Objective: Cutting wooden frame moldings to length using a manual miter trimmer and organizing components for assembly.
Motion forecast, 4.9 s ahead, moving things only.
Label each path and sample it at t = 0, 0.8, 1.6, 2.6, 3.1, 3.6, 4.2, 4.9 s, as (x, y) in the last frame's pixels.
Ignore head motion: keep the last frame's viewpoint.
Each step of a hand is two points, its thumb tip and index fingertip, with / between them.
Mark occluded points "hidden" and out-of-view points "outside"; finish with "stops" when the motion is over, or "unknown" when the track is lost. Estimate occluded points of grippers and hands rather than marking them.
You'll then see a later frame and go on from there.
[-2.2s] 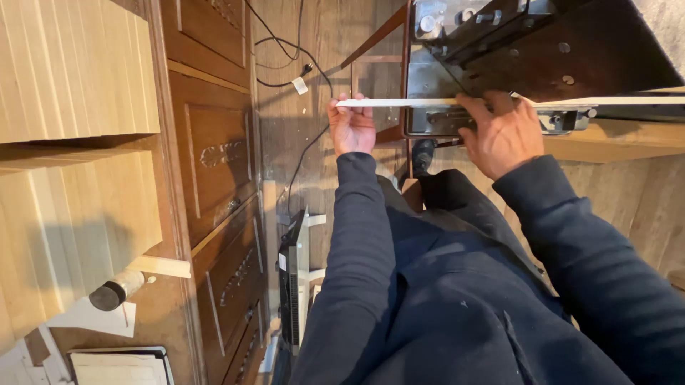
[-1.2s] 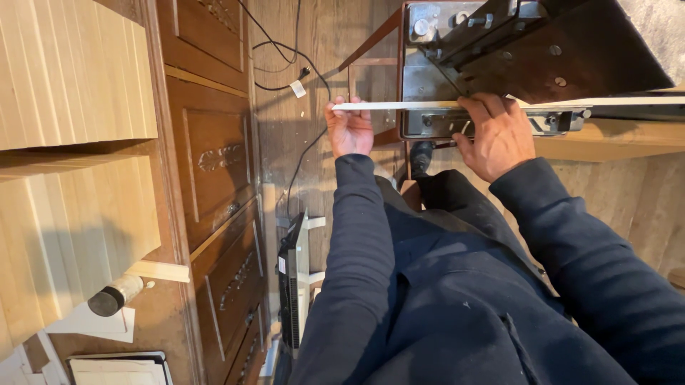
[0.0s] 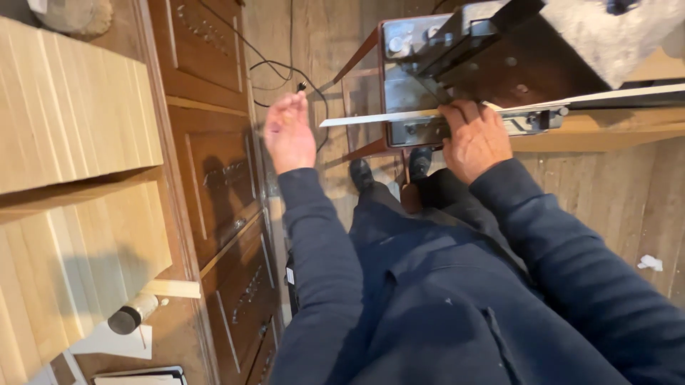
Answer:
long pale wooden molding strip: (535, 106) (624, 73) (662, 70) (616, 82) (616, 86) (608, 91) (611, 83) (612, 81)
short mitered wooden molding piece: (405, 115) (402, 109) (391, 115) (394, 115) (391, 119) (379, 127) (385, 124) (388, 122)
left hand: (288, 117)/(287, 105) (410, 104)/(417, 105) (410, 107)/(415, 107) (411, 110)/(418, 107) (412, 111)/(415, 111) (395, 117)/(398, 111) (410, 115)/(402, 110) (407, 114)/(410, 112)
right hand: (446, 141)/(442, 108) (460, 138)/(467, 99) (565, 89)/(567, 78) (522, 102)/(527, 94) (519, 94)/(523, 90) (538, 90)/(539, 88) (532, 84)/(536, 77) (526, 80)/(531, 84)

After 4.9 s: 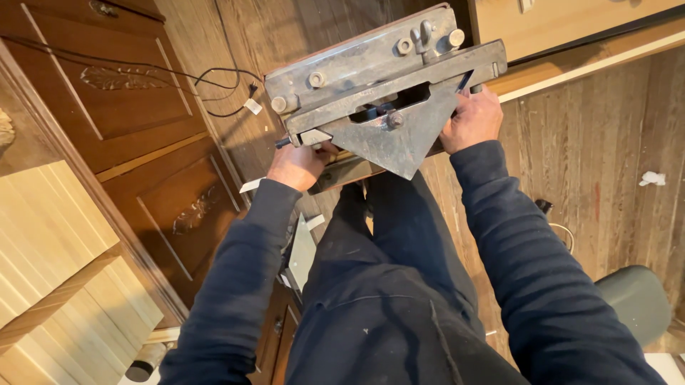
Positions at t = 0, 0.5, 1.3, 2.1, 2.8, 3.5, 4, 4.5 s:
right hand: (431, 103)/(441, 103) (432, 101)/(439, 101) (437, 98)/(447, 107) (433, 102)/(441, 96) (436, 103)/(442, 99) (434, 101)/(441, 98) (433, 102)/(441, 99) (440, 98)/(454, 110)

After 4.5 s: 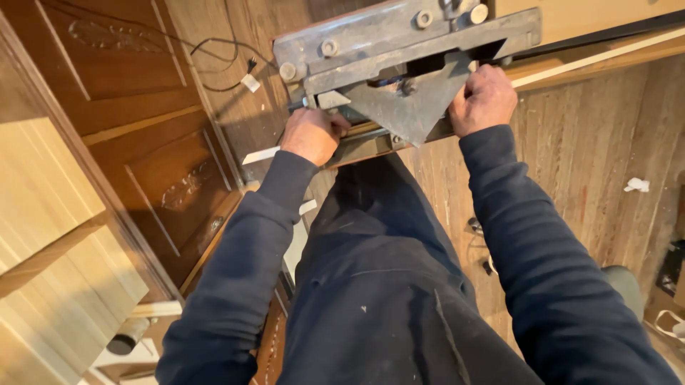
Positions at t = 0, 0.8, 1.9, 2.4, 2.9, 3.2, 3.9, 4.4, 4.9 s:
long pale wooden molding strip: (533, 78) (572, 67) (608, 54) (643, 47) (654, 49) (670, 44) (681, 43) (675, 44) (672, 46)
short mitered wooden molding piece: (312, 140) (303, 143) (416, 171) (434, 162) (429, 154) (429, 151) (438, 149) stops
short mitered wooden molding piece: hidden (305, 146) (416, 166) (430, 158) (427, 150) (428, 148) (437, 147) stops
left hand: (337, 128)/(345, 127) (299, 144)/(306, 138) (429, 153)/(429, 150) (446, 135)/(438, 127) (448, 125)/(444, 122) (448, 123)/(446, 116) (449, 120)/(444, 111) (453, 122)/(453, 123) (453, 127)/(450, 128)
right hand: (455, 81)/(468, 94) (463, 84)/(469, 78) (453, 92)/(462, 87) (498, 83)/(505, 94) (490, 94)/(492, 98) (491, 97)/(496, 102) (500, 95)/(479, 102) (502, 95)/(487, 101) (476, 98)/(492, 109)

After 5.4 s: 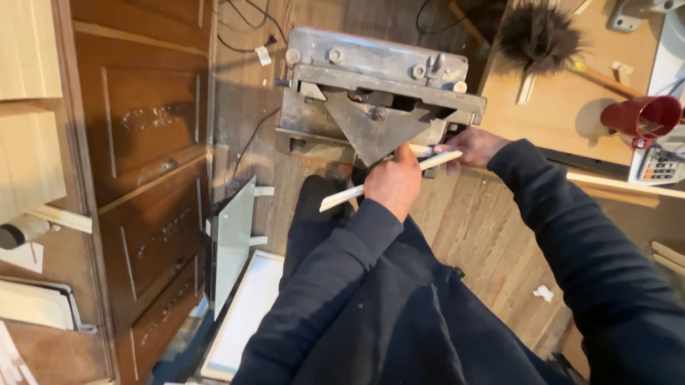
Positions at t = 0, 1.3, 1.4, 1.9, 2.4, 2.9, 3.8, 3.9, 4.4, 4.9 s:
long pale wooden molding strip: (583, 179) (578, 185) (572, 187) (570, 188) (574, 184) (517, 198) (434, 280) (431, 267) (444, 176) (460, 163)
short mitered wooden molding piece: (391, 180) (374, 270) (296, 382) (268, 358) (246, 339) (228, 323) (294, 222) (261, 201) (270, 135) (272, 126)
short mitered wooden molding piece: (391, 176) (378, 267) (290, 377) hidden hidden hidden hidden hidden hidden hidden
left hand: (411, 157)/(402, 148) (381, 278)/(393, 273) (339, 366)/(363, 367) outside outside (235, 339)/(238, 293) (310, 236)/(314, 228) (268, 208)/(274, 203) (247, 138)/(258, 124) (261, 124)/(264, 120)
right hand: (437, 153)/(447, 170) (435, 153)/(449, 172) (434, 153)/(447, 171) (438, 150)/(451, 165) (435, 146)/(452, 165) (469, 187)/(472, 194) (386, 237)/(388, 251) (406, 240)/(406, 244) (457, 171)/(464, 179) (460, 152)/(463, 140)

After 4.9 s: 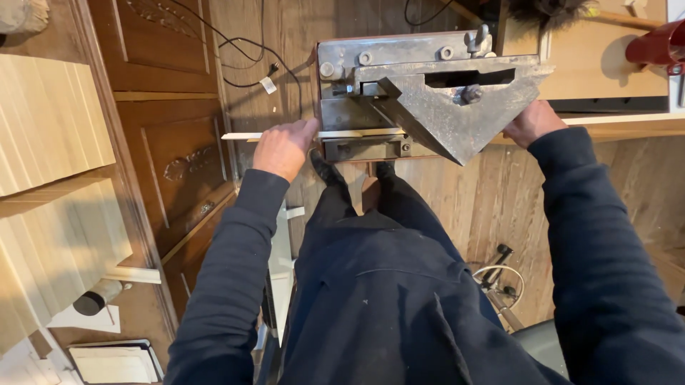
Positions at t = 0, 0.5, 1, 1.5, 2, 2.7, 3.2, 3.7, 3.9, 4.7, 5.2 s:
long pale wooden molding strip: (503, 126) (500, 126) (497, 127) (500, 126) (494, 125) (494, 127) (502, 123) (494, 126) (484, 127) (404, 144) (398, 152)
short mitered wooden molding piece: (316, 135) (301, 137) (321, 136) (286, 120) (322, 198) (319, 210) (311, 139) (323, 136) (324, 136) (317, 137) (313, 140)
left hand: (306, 135)/(307, 132) (314, 141)/(319, 134) (330, 141)/(342, 134) (263, 141)/(275, 130) (327, 234)/(324, 199) (325, 244)/(329, 208) (299, 152)/(303, 135) (311, 145)/(313, 136) (312, 144)/(315, 135) (265, 144)/(262, 130) (254, 150)/(245, 135)
right hand: (495, 118)/(494, 107) (490, 114)/(485, 111) (487, 117)/(482, 113) (488, 116)/(484, 113) (492, 114)/(486, 104) (506, 102)/(497, 94) (507, 113)/(502, 99) (495, 112)/(492, 102) (507, 130)/(506, 117) (347, 163)/(344, 134) (346, 164)/(342, 138)

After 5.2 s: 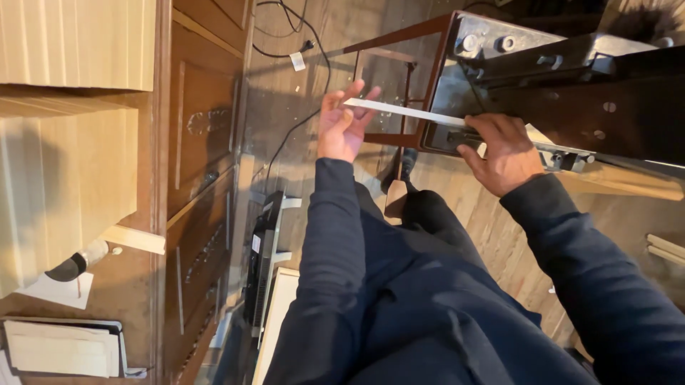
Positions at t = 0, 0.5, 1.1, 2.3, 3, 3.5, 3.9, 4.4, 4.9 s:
long pale wooden molding strip: (544, 147) (542, 150) (538, 148) (550, 148) (579, 145) (640, 146) (619, 146) (644, 149) (651, 145)
short mitered wooden molding piece: (428, 115) (429, 118) (426, 118) (432, 116) (443, 114) (435, 111) (427, 113) (431, 114) (450, 116)
left hand: (346, 112)/(338, 93) (351, 111)/(347, 105) (355, 108)/(349, 101) (357, 101)/(351, 95) (432, 103)/(436, 93) (446, 105)/(452, 100) (437, 111)/(441, 109) (441, 116)/(444, 114) (470, 114)/(471, 114)
right hand: (463, 150)/(470, 119) (458, 152)/(463, 120) (457, 152)/(456, 122) (460, 155)/(469, 112) (463, 152)/(478, 104) (474, 154)/(496, 104) (623, 168)/(636, 155) (598, 138)/(596, 142) (611, 131)/(613, 136)

